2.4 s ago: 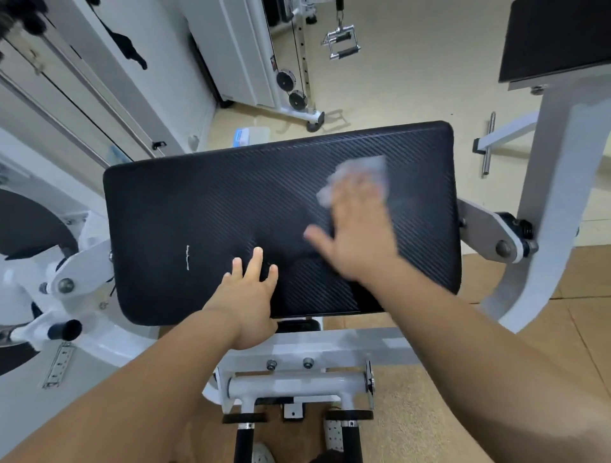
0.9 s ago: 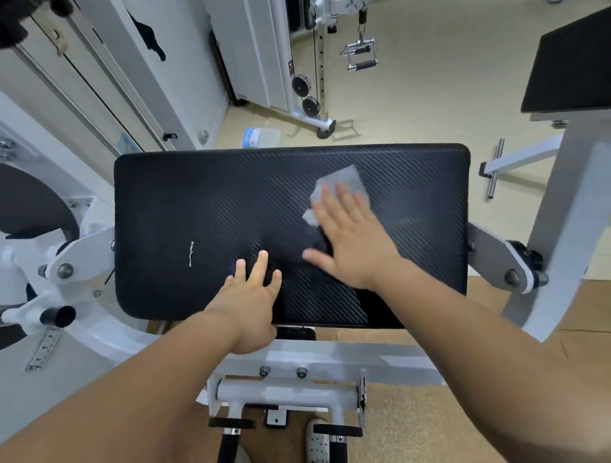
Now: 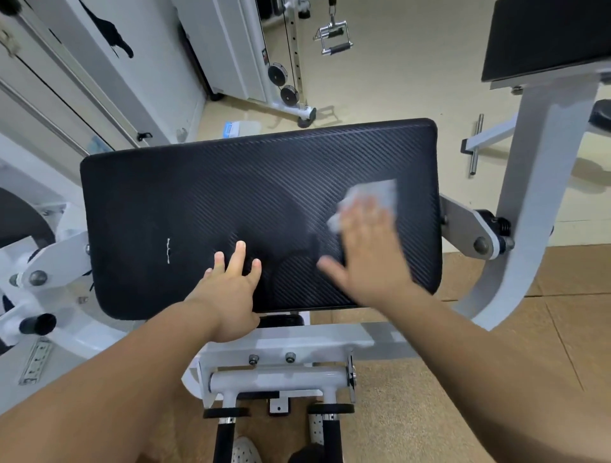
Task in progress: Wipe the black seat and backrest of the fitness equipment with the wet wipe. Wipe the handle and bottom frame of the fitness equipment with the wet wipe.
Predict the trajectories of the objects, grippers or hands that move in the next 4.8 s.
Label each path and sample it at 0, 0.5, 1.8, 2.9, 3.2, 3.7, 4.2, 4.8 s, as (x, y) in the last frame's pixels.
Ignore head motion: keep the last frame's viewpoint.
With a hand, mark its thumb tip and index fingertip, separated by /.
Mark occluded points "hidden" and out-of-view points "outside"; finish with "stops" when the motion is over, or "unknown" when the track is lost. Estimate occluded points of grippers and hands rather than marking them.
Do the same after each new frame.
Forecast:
white wet wipe: (368, 202) (342, 255) outside (329, 459) (328, 443) (328, 430) (335, 460) outside
left hand: (258, 310)/(257, 255) (260, 310)/(257, 256) outside/(231, 447) outside/(211, 437) outside/(212, 433) outside/(211, 432) outside/(212, 435) outside
right hand: (323, 255)/(350, 204) (306, 311)/(328, 258) outside outside/(320, 459) outside/(316, 446) outside/(318, 426) outside/(319, 459) outside

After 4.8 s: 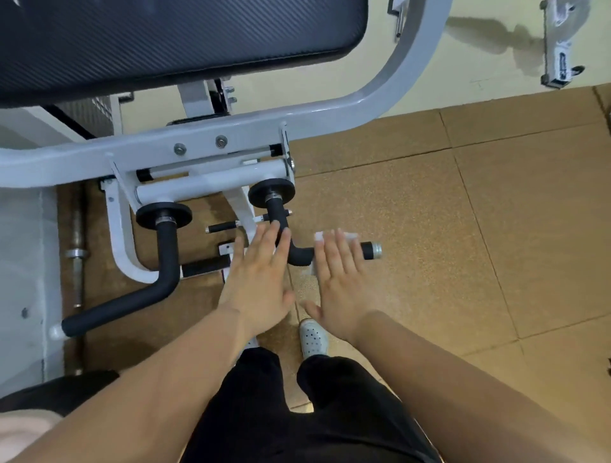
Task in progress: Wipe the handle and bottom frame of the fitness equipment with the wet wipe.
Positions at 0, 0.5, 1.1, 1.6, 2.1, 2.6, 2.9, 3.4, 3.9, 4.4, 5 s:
white wet wipe: (332, 242) (364, 248) (362, 246) (300, 228) (284, 204) (242, 149) (258, 155) (251, 162) (233, 169) (170, 178) (150, 181)
left hand: (293, 283)/(283, 226) (313, 306)/(296, 235) (316, 304)/(300, 234) (259, 281)/(250, 228) (213, 238)/(207, 191) (199, 247)/(203, 209) (201, 245)/(205, 212) (201, 247)/(205, 219) (161, 265)/(142, 247) (133, 282)/(126, 281) (133, 284)/(127, 280)
right hand: (301, 291)/(324, 236) (331, 274)/(378, 233) (326, 307)/(349, 246) (273, 284)/(280, 227) (266, 245)/(253, 214) (249, 179)/(247, 151) (208, 201)/(246, 157) (213, 197)/(255, 155) (227, 215)/(228, 166) (182, 222)/(169, 177) (132, 229)/(151, 175)

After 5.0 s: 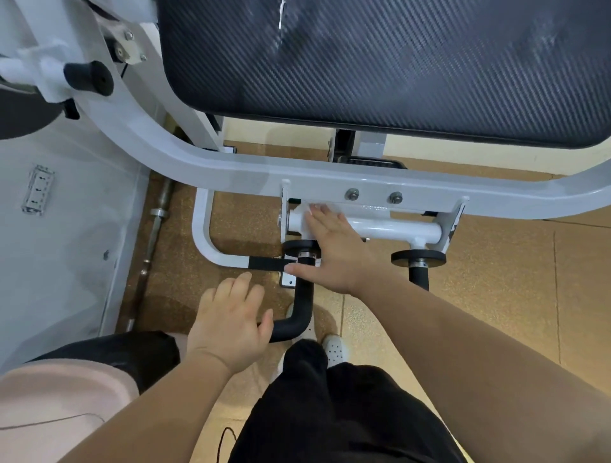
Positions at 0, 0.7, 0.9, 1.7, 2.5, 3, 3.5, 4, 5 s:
white wet wipe: (310, 217) (329, 247) (302, 241) (306, 292) (305, 294) (302, 300) (296, 312) (282, 333) (307, 315)
left hand: (266, 313)/(253, 301) (266, 311)/(249, 301) (266, 312)/(250, 301) (263, 312)/(252, 308) (260, 317)/(252, 300) (261, 317)/(253, 301) (259, 314)/(254, 299) (195, 369)/(212, 335) (157, 367)/(199, 327)
right hand: (286, 263)/(308, 206) (280, 294)/(294, 242) (301, 290)/(303, 238) (268, 345)/(288, 289) (276, 357)/(282, 302) (277, 373)/(285, 309) (263, 389)/(282, 318) (206, 405)/(247, 324) (258, 373)/(291, 310)

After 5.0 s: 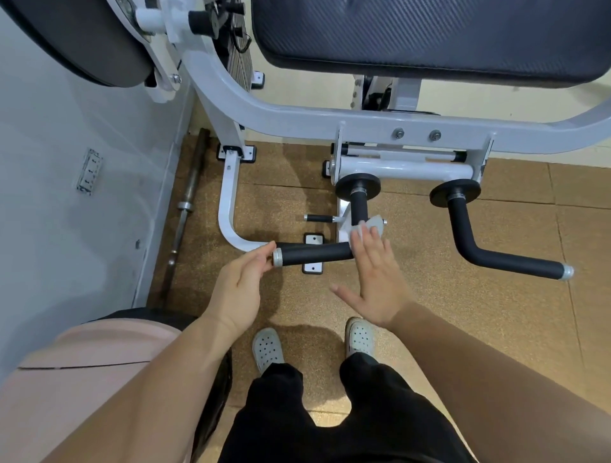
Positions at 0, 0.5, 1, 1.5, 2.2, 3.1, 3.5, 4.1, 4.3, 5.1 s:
white wet wipe: (370, 228) (352, 228) (337, 237) (457, 194) outside (609, 155) (569, 166) (462, 205) (428, 206) (376, 221)
left hand: (258, 255)/(278, 241) (264, 246)/(284, 241) (279, 245)/(296, 249) (373, 228)/(352, 201) (534, 195)/(516, 173) (590, 194)/(547, 184) (609, 206)/(554, 215) (481, 246)/(455, 247) (449, 238)/(431, 236) (387, 247)/(367, 243)
right hand: (329, 282)/(353, 229) (313, 292)/(319, 231) (298, 306)/(300, 239) (431, 240)/(425, 189) (603, 232)/(609, 190) outside/(582, 164) (607, 187)/(552, 185) (477, 221)/(453, 216) (439, 220)/(421, 215) (389, 234)/(370, 225)

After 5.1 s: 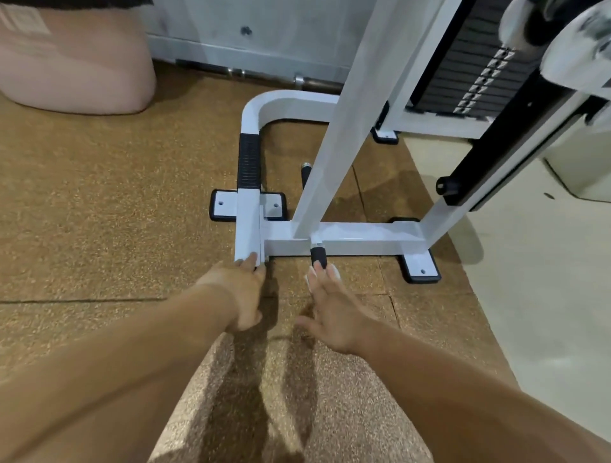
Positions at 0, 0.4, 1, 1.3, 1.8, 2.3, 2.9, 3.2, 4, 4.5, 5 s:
white wet wipe: (324, 276) (319, 249) (317, 252) (322, 282) (319, 274) (311, 275) (317, 286) (316, 270) (324, 265) (331, 269) (372, 232)
left hand: (260, 309)/(265, 258) (266, 318)/(250, 260) (271, 319)/(251, 260) (266, 316)/(252, 260) (263, 315)/(251, 261) (265, 317)/(250, 262) (267, 328)/(261, 268) (307, 343)/(308, 282) (312, 330)/(317, 281) (326, 295)/(328, 276) (341, 298)/(331, 242)
right hand: (296, 314)/(311, 268) (287, 287)/(311, 247) (283, 306)/(309, 251) (290, 347)/(313, 280) (311, 354)/(301, 297) (290, 336)/(308, 276) (282, 339)/(321, 282) (303, 307)/(321, 264) (313, 291)/(324, 259) (335, 285)/(329, 264) (343, 241)/(358, 220)

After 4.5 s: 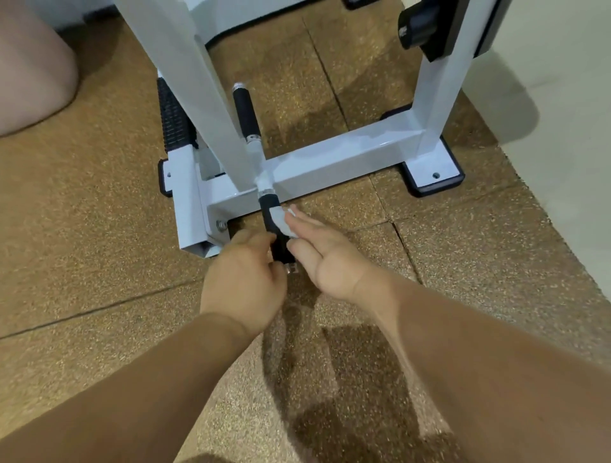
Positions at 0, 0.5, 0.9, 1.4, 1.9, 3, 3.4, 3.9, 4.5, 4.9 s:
white wet wipe: (284, 220) (339, 148) (384, 124) (378, 123) (360, 126) (321, 151) (254, 194) (215, 169) (170, 161) (181, 217)
left hand: (272, 258)/(275, 232) (313, 249)/(280, 183) (310, 249)/(281, 183) (311, 246)/(280, 183) (310, 246)/(281, 183) (318, 239)/(285, 182) (224, 280)/(191, 224) (209, 291)/(190, 225) (188, 286)/(179, 228) (180, 305)/(191, 254)
right hand: (290, 239)/(285, 212) (299, 176)/(320, 137) (350, 152)/(378, 113) (349, 153)/(367, 111) (341, 157)/(337, 123) (321, 185)/(287, 147) (213, 217)/(207, 177) (161, 201)/(193, 165) (145, 195)/(166, 158) (171, 243)/(173, 210)

